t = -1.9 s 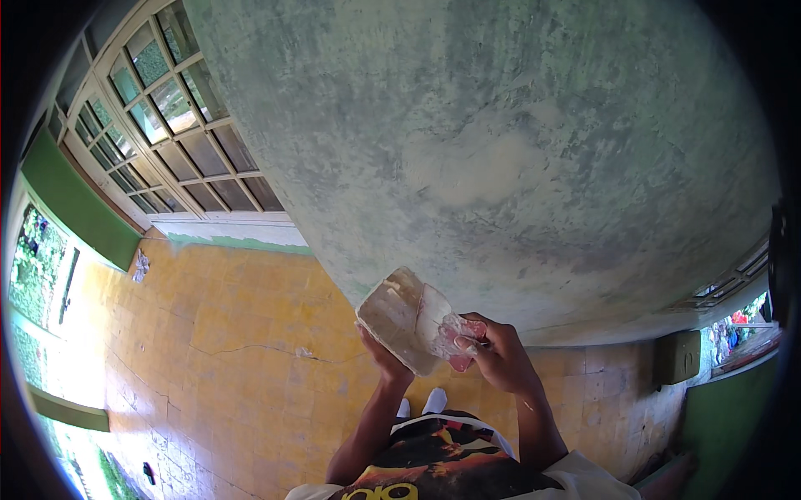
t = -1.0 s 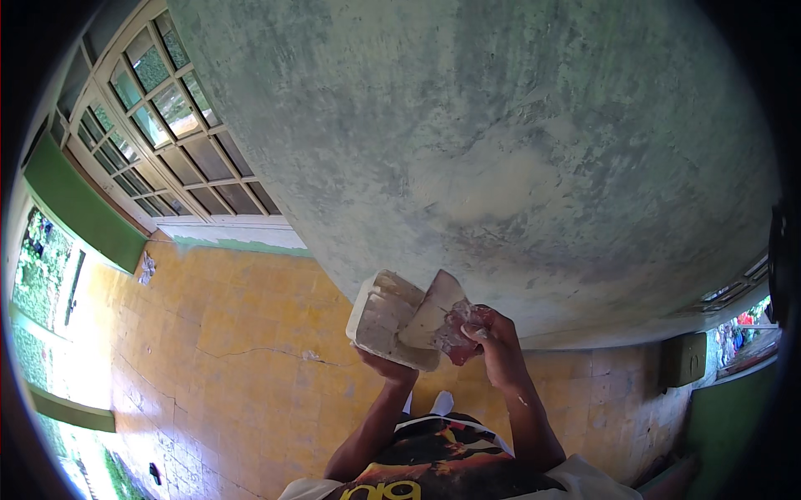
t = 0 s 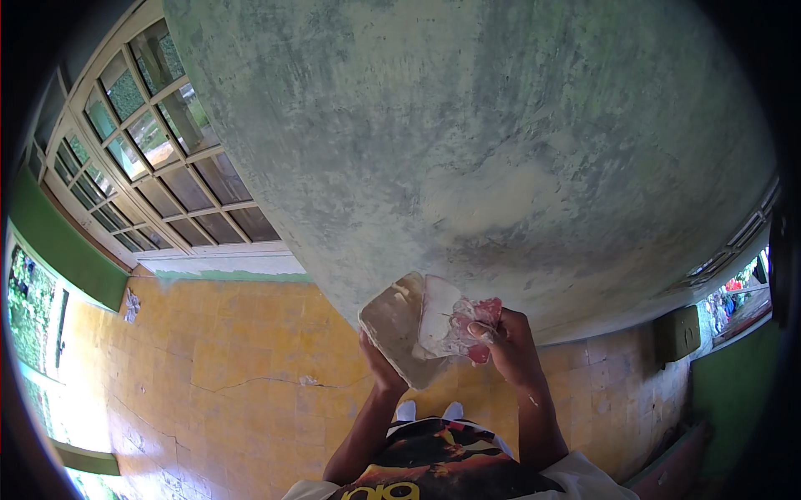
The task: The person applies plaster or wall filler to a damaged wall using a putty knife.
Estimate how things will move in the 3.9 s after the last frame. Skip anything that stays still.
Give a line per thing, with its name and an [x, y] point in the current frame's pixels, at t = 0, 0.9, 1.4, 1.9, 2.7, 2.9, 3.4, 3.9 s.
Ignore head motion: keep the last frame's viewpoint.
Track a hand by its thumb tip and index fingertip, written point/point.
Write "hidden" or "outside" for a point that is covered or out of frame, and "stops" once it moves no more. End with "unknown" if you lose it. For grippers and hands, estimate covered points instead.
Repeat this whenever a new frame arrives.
white plastic tub of filler: [408, 330] [432, 337] [431, 331] [424, 327] [428, 324] [422, 324] [421, 330] [416, 331]
putty knife with red handle: [453, 321] [450, 325] [460, 319] [455, 317] [488, 214] [470, 230] [473, 223] [553, 185]
left hand: [355, 330]/[382, 304] [384, 316]/[426, 303] [382, 321]/[419, 302] [379, 322]/[408, 300] [379, 319]/[410, 296] [373, 321]/[405, 298] [371, 325]/[402, 303] [366, 327]/[396, 303]
right hand: [472, 321]/[467, 319] [457, 320]/[450, 326] [473, 318]/[467, 317] [479, 309]/[468, 306] [497, 246]/[490, 217] [480, 257]/[467, 229] [488, 241]/[486, 222] [546, 228]/[553, 191]

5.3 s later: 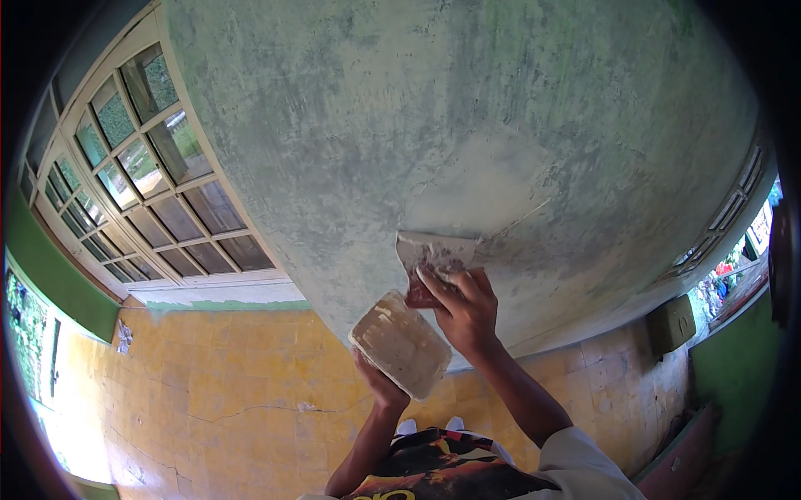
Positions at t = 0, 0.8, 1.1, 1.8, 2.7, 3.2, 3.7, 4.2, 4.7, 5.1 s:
white plastic tub of filler: [400, 345] [408, 346] [404, 348] [397, 359] [381, 359] [381, 357] [375, 357] [382, 359] [385, 357] [395, 353]
putty knife with red handle: [432, 262] [554, 183] [461, 244] [510, 179] [445, 243] [541, 148] [434, 268] [490, 234] [566, 198] [515, 213]
left hand: [350, 347]/[378, 320] [358, 348]/[387, 322] [352, 354]/[381, 327] [344, 364]/[374, 330] [331, 369]/[357, 333] [330, 368]/[359, 331] [327, 374]/[351, 337] [331, 370]/[356, 334] [334, 367]/[360, 331] [343, 363]/[370, 329]
right hand: [442, 296]/[423, 272] [548, 217]/[553, 189] [460, 275]/[450, 248] [496, 229]/[492, 185] [474, 254]/[464, 235] [555, 196]/[557, 160] [435, 304]/[420, 284] [514, 237]/[521, 223] [587, 216]/[593, 208] [509, 256]/[505, 228]

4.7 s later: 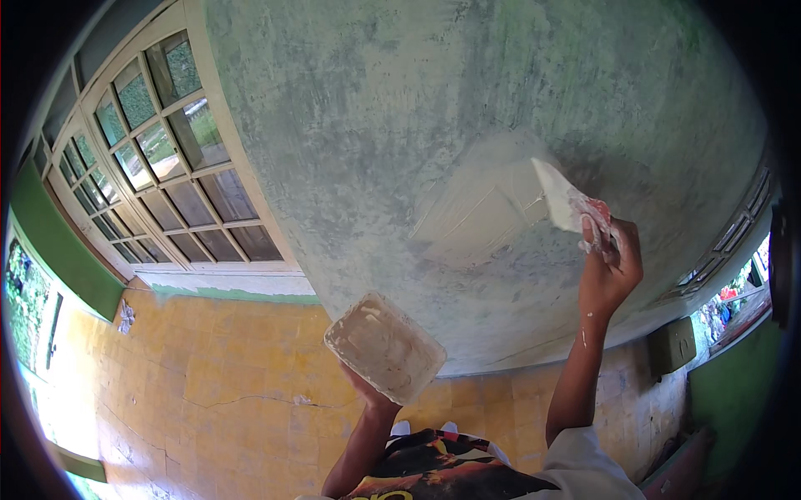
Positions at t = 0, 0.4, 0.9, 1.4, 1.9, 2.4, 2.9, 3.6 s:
putty knife with red handle: [569, 204] [521, 217] [454, 285] [547, 190] [431, 275] [482, 257] [585, 159] [427, 277]
right hand: [589, 222]/[595, 215] [513, 258]/[510, 230] [470, 315]/[464, 296] [540, 238]/[547, 215] [432, 310]/[418, 293] [502, 264]/[502, 252] [585, 204]/[601, 185] [435, 307]/[424, 292]

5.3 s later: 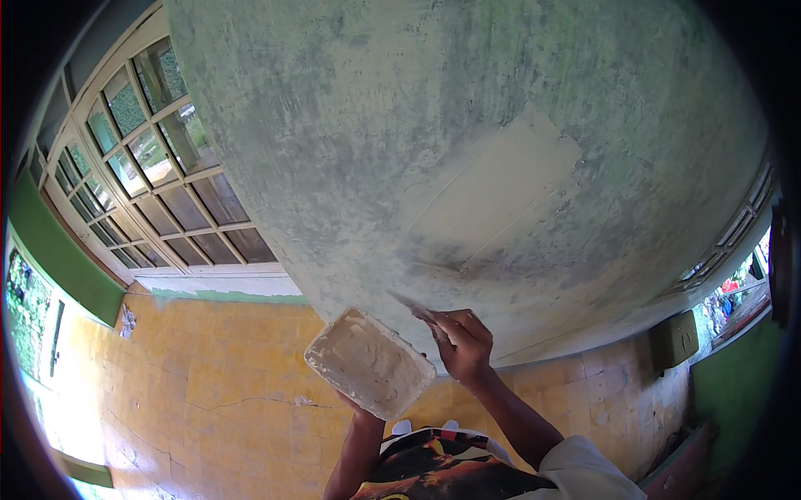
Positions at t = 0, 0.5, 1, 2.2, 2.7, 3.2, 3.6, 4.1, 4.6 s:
white plastic tub of filler: hidden hidden hidden [392, 373] [402, 366] [404, 361] [401, 364] [404, 364] [395, 367]
putty knife with red handle: [419, 310] [539, 219] [552, 157] [496, 229] [604, 128] [557, 233] [495, 295] [542, 198] [495, 188]
right hand: [437, 323]/[433, 311] [564, 228]/[570, 216] [552, 203]/[562, 184] [513, 236]/[525, 229] [625, 143]/[639, 139] [545, 270]/[550, 264] [503, 312]/[513, 307] [562, 203]/[576, 195] [483, 233]/[485, 231]

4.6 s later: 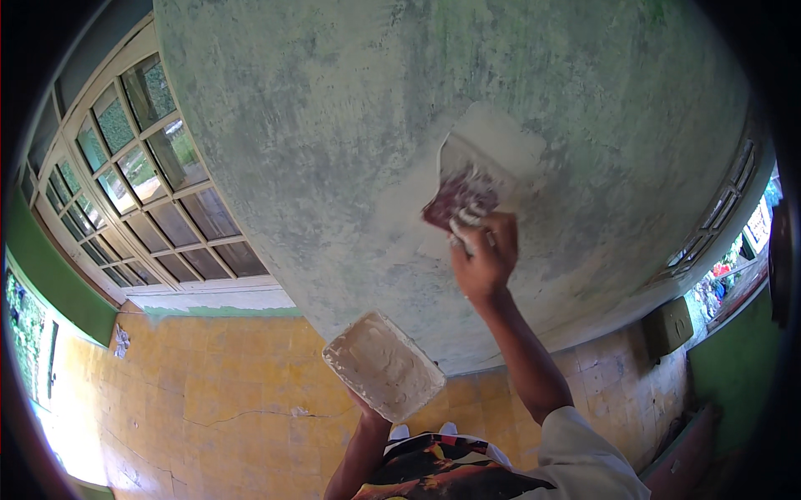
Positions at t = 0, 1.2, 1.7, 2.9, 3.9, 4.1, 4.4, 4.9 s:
white plastic tub of filler: [384, 366] [453, 401] [538, 421] [629, 389] [650, 371] stops
putty knife with red handle: [466, 185] [520, 403] [578, 417] [644, 395] [668, 374] [675, 365] [677, 355] [671, 363]
left hand: [339, 368]/[377, 338] [414, 386]/[449, 374] [512, 406]/[539, 396] [617, 371]/[633, 373] [639, 362]/[650, 356] [645, 361]/[653, 355] [647, 361]/[654, 349] [640, 365]/[646, 351]
right hand: [457, 229]/[458, 225] [537, 401]/[532, 394] [583, 428]/[580, 419] [645, 408]/[645, 391] [673, 377]/[669, 368] [679, 370]/[675, 362] [681, 361]/[678, 352] [676, 369]/[671, 358]

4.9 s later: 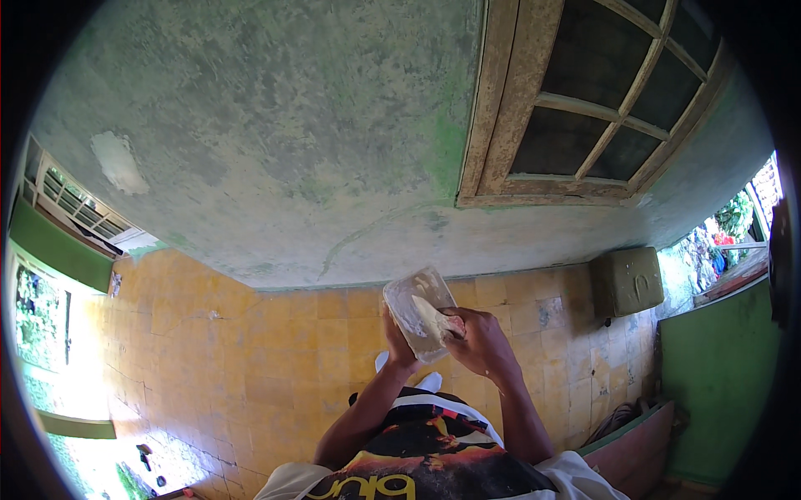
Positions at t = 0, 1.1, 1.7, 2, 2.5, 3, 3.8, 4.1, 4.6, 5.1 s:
white plastic tub of filler: [423, 314] [380, 299] [325, 279] [305, 275] [308, 267] [307, 257] [261, 269] [197, 267] [168, 258] [169, 234]
putty knife with red handle: [437, 320] [400, 292] [305, 291] [300, 275] [314, 258] [317, 247] [250, 260] [172, 194] [89, 120] [73, 79]
left hand: [384, 303]/[422, 288] [342, 286]/[379, 268] [291, 277]/[321, 259] [274, 268]/[300, 249] [277, 256]/[304, 238] [274, 251]/[297, 229] [232, 271]/[253, 247] [175, 270]/[192, 246] [151, 260]/[164, 239] [154, 238]/[165, 217]
right hand: [448, 336]/[445, 313] [400, 305]/[400, 292] [315, 301]/[309, 281] [305, 285]/[306, 266] [318, 268]/[320, 248] [321, 257]/[320, 239] [255, 269]/[256, 256] [171, 196]/[182, 184] [88, 125]/[93, 114] [86, 68]/[65, 88]

